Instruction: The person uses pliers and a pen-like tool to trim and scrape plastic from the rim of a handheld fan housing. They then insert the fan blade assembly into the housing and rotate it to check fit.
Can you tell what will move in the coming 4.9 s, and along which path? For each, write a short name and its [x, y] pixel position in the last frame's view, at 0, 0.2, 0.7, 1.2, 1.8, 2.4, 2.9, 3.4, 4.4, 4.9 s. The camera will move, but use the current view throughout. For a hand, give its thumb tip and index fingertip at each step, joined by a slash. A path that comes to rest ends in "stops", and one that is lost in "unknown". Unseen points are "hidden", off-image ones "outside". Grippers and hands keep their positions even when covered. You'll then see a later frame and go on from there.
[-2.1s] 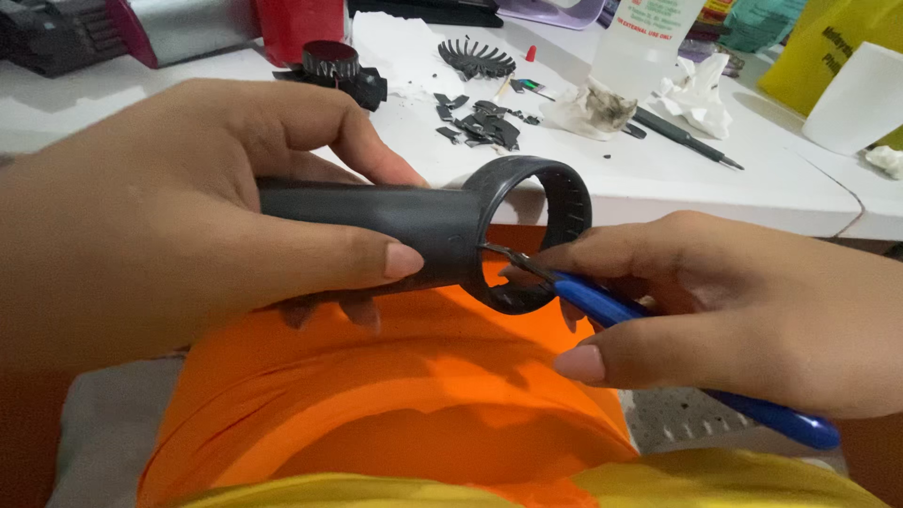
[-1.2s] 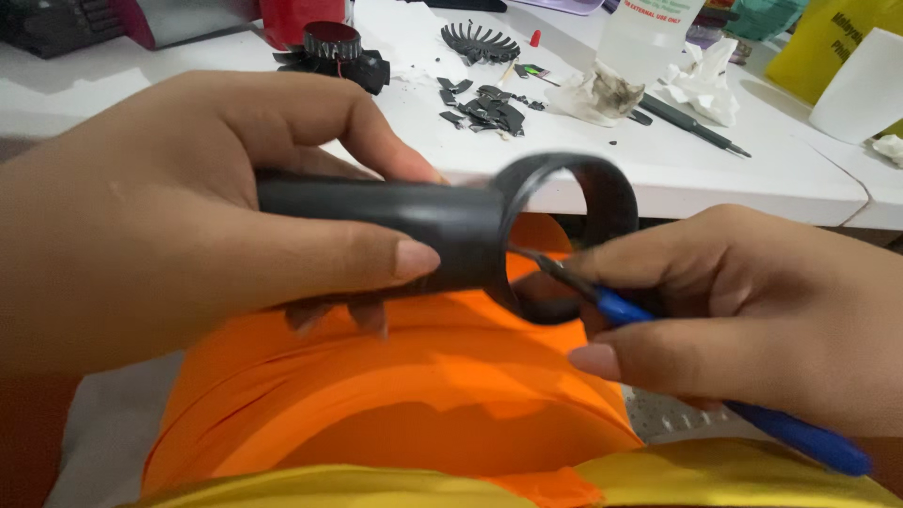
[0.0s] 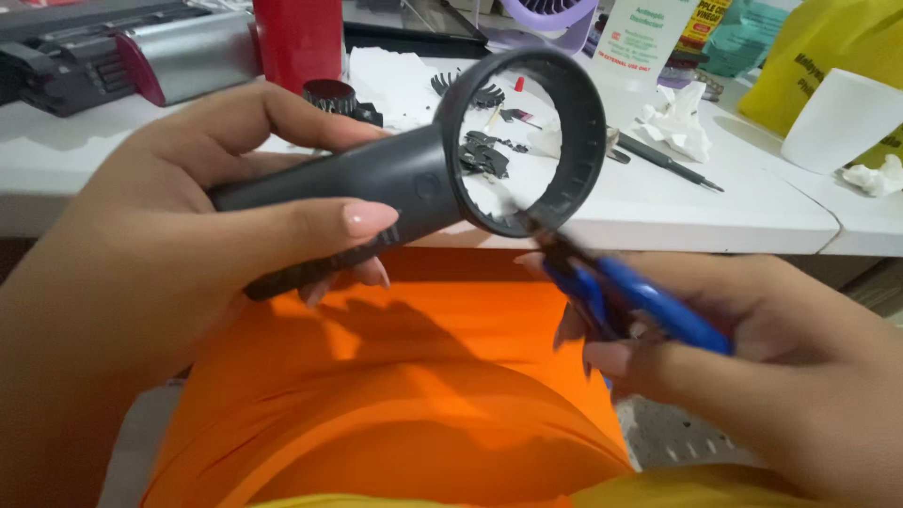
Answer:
black handheld fan housing: [418, 181] [420, 184] [417, 193] [423, 195] [423, 216] [422, 262] [423, 317] [425, 301] [420, 297] [418, 310]
blue-handled cutting pliers: [610, 289] [620, 244] [617, 218] [604, 231] [604, 234] [591, 285] [571, 383] [580, 389] [573, 395] [578, 410]
left hand: [373, 221]/[356, 158] [383, 223]/[368, 159] [382, 224]/[362, 165] [393, 227]/[373, 164] [388, 230]/[372, 174] [384, 272]/[374, 215] [417, 327]/[384, 290] [383, 309]/[392, 268] [391, 311]/[389, 273] [388, 304]/[396, 269]
right hand: [616, 358]/[599, 313] [600, 294]/[589, 243] [610, 257]/[638, 256] [591, 261]/[609, 253] [587, 273]/[601, 261] [584, 328]/[623, 345] [560, 446]/[581, 439] [596, 474]/[546, 396] [560, 468]/[576, 436] [570, 495]/[600, 456]

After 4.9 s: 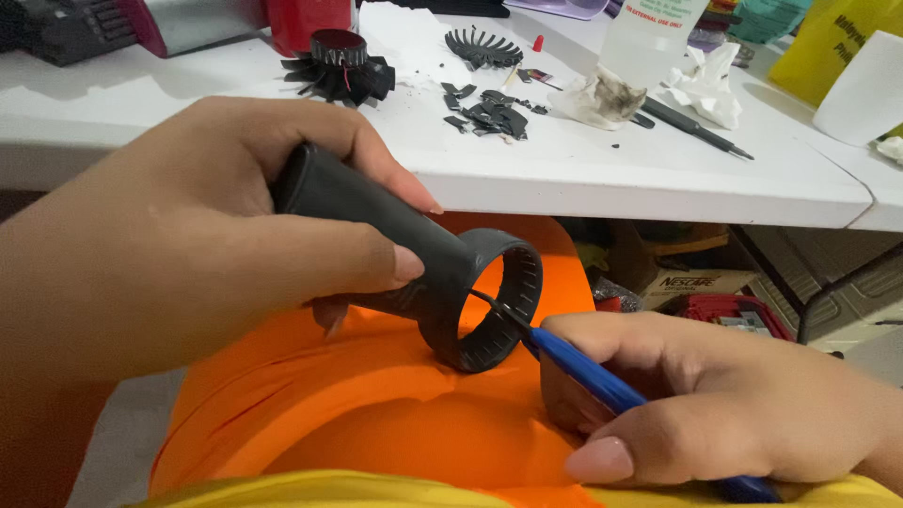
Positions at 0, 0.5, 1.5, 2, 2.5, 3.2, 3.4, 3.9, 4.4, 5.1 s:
black handheld fan housing: [426, 268] [435, 272] [435, 262] [431, 271] [427, 263] [462, 135] [478, 176] [457, 173] [457, 183] [447, 188]
blue-handled cutting pliers: [590, 375] [606, 376] [597, 360] [599, 364] [609, 357] [712, 191] [673, 181] [618, 303] [601, 293] [599, 281]
left hand: [394, 260]/[403, 224] [398, 260]/[401, 225] [400, 260]/[405, 217] [397, 255]/[401, 223] [386, 248]/[388, 201] [404, 212]/[417, 117] [490, 265]/[491, 246] [481, 243]/[480, 227] [487, 249]/[484, 218] [482, 250]/[470, 204]
right hand: [579, 459]/[610, 421] [608, 463]/[631, 428] [632, 402]/[565, 352] [607, 407]/[625, 418] [617, 403]/[607, 393] [722, 157]/[625, 142] [687, 150]/[584, 107] [715, 255]/[539, 351] [662, 196]/[492, 296] [627, 191]/[513, 341]

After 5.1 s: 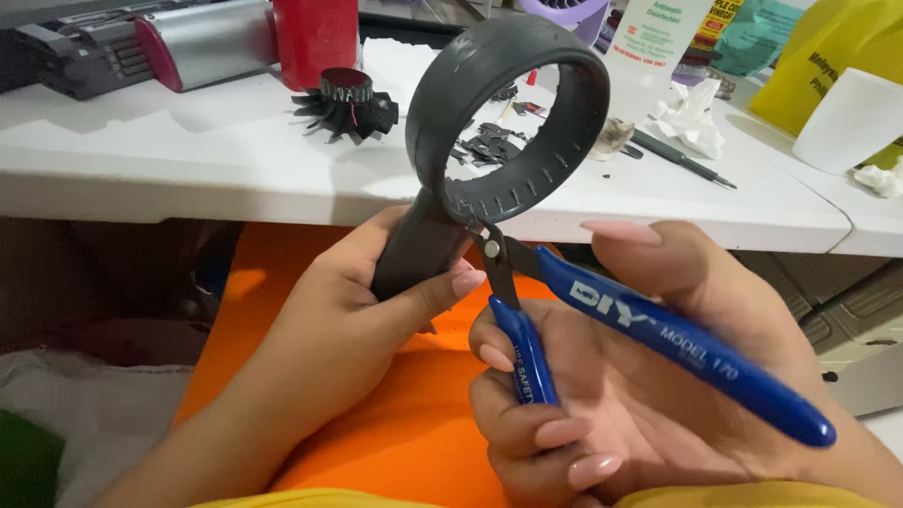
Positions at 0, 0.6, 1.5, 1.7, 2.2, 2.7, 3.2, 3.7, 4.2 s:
black handheld fan housing: [440, 219] [453, 239] [463, 223] [467, 221] [475, 217] [446, 225] [453, 226] [452, 239] [448, 239]
blue-handled cutting pliers: [578, 310] [592, 344] [598, 351] [604, 350] [608, 306] [596, 298] [606, 290] stops
left hand: [473, 278]/[462, 233] [449, 311]/[454, 253] [488, 297]/[473, 251] [490, 295]/[486, 246] [496, 296]/[492, 254] [435, 303]/[453, 239] [426, 302]/[456, 237] [414, 311]/[444, 271] [418, 321]/[454, 263]
right hand: [603, 229]/[501, 367] [548, 309]/[534, 389] [557, 322]/[577, 364] [562, 320]/[568, 356] [625, 239]/[548, 352] [621, 196]/[553, 345] [664, 195]/[573, 344] [671, 190]/[550, 346] [675, 178]/[541, 331]

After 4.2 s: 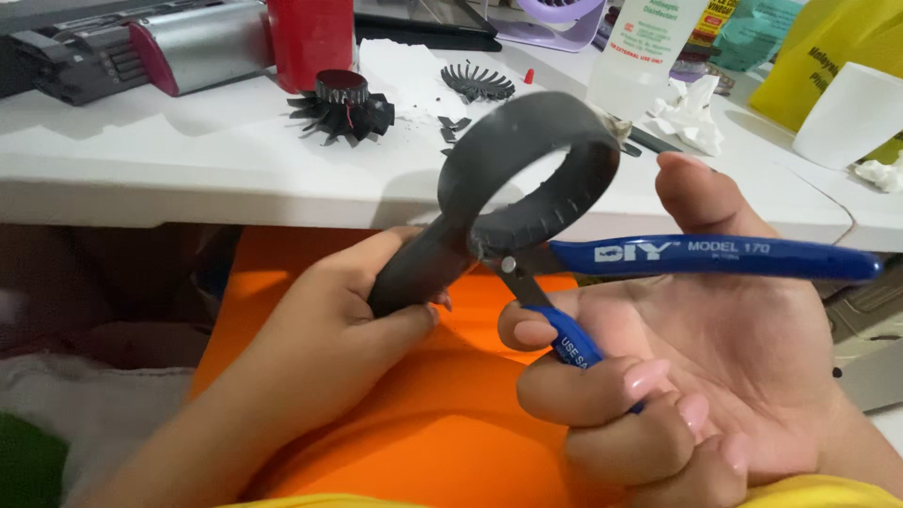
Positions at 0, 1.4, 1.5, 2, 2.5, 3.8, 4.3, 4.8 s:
black handheld fan housing: [450, 240] [461, 237] [456, 242] [449, 248] [461, 264] [454, 230] [491, 248] [496, 276]
blue-handled cutting pliers: [604, 289] [613, 301] [611, 303] [598, 291] [603, 298] [769, 186] [750, 163] hidden
dark pen-like tool: [652, 143] [652, 143] [652, 143] [652, 143] [652, 143] [652, 143] [652, 143] [695, 148]
left hand: [420, 322]/[456, 264] [472, 324]/[477, 269] [471, 315]/[478, 245] [426, 323]/[453, 261] [409, 323]/[455, 262] [447, 195]/[458, 290] [534, 275]/[512, 298] [541, 310]/[531, 314]
right hand: [676, 178]/[543, 332] [661, 232]/[546, 343] [685, 190]/[546, 343] [682, 183]/[552, 338] [648, 227]/[569, 343] [762, 127]/[791, 148] [756, 100]/[767, 99] [641, 145]/[664, 110]

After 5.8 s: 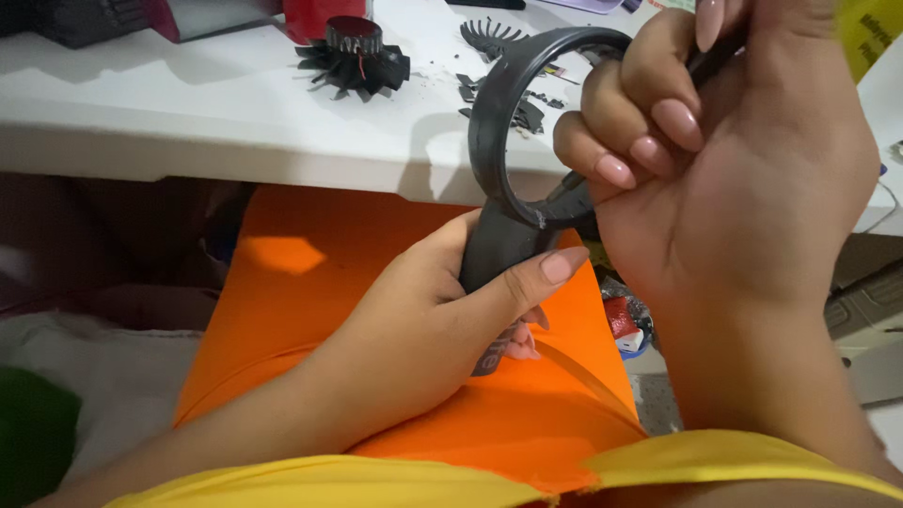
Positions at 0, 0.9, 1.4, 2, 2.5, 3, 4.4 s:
black handheld fan housing: [511, 234] [490, 226] [481, 227] [482, 242] [486, 247] [485, 246] [479, 252]
dark pen-like tool: [691, 78] [731, 93] [721, 202] [722, 196] [714, 197] [715, 174] [743, 196]
left hand: [560, 261]/[553, 261] [546, 250]/[539, 236] [537, 251]/[517, 245] [537, 268]/[519, 242] [542, 275]/[518, 251] [543, 271]/[519, 247] [539, 277]/[525, 249]
right hand: outside/[721, 108] outside/[795, 116] [902, 198]/[748, 208] [901, 159]/[753, 187] [900, 164]/[750, 199] [887, 182]/[742, 215] [901, 162]/[780, 187]

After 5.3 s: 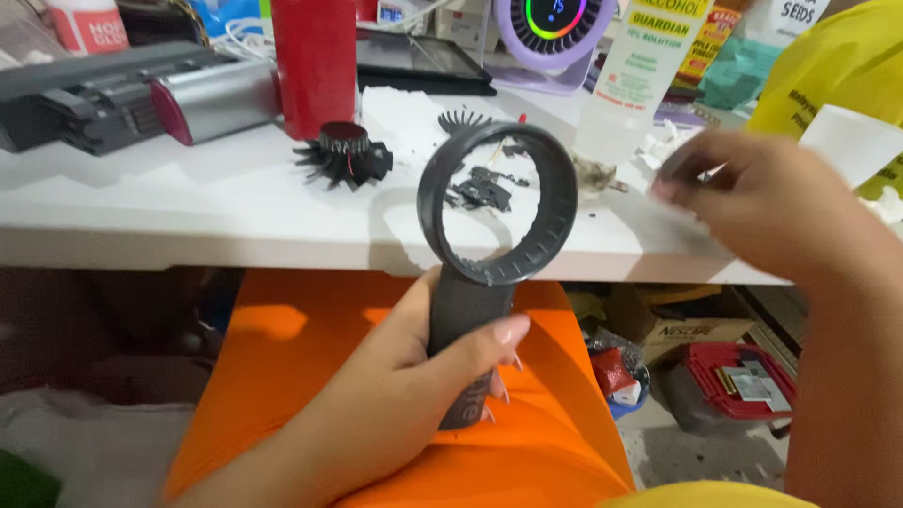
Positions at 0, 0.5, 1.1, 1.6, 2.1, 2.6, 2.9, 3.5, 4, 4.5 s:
black handheld fan housing: [474, 294] [475, 290] [470, 292] [470, 289] [489, 279] [494, 273] [501, 279] [514, 280] [501, 279] [492, 289]
dark pen-like tool: [691, 179] [671, 184] [649, 187] stops
clear-handled small brush: hidden hidden hidden hidden [606, 133] [688, 136] [814, 147] [696, 185] [649, 180] [627, 142]
left hand: [508, 335]/[500, 309] [511, 348]/[492, 286] [506, 342]/[500, 268] [509, 337]/[504, 277] [526, 326]/[519, 285] [542, 308]/[528, 288] [542, 312]/[523, 296] [554, 319]/[526, 292] [542, 310]/[526, 282] [518, 286]/[522, 300]
right hand: [668, 186]/[671, 177] [656, 202]/[654, 193] [641, 133]/[651, 134] [621, 180]/[608, 161] [615, 143]/[635, 146] [735, 87]/[738, 96] outside/[856, 96] [801, 99]/[693, 182] [766, 136]/[685, 197] [621, 140]/[625, 128]

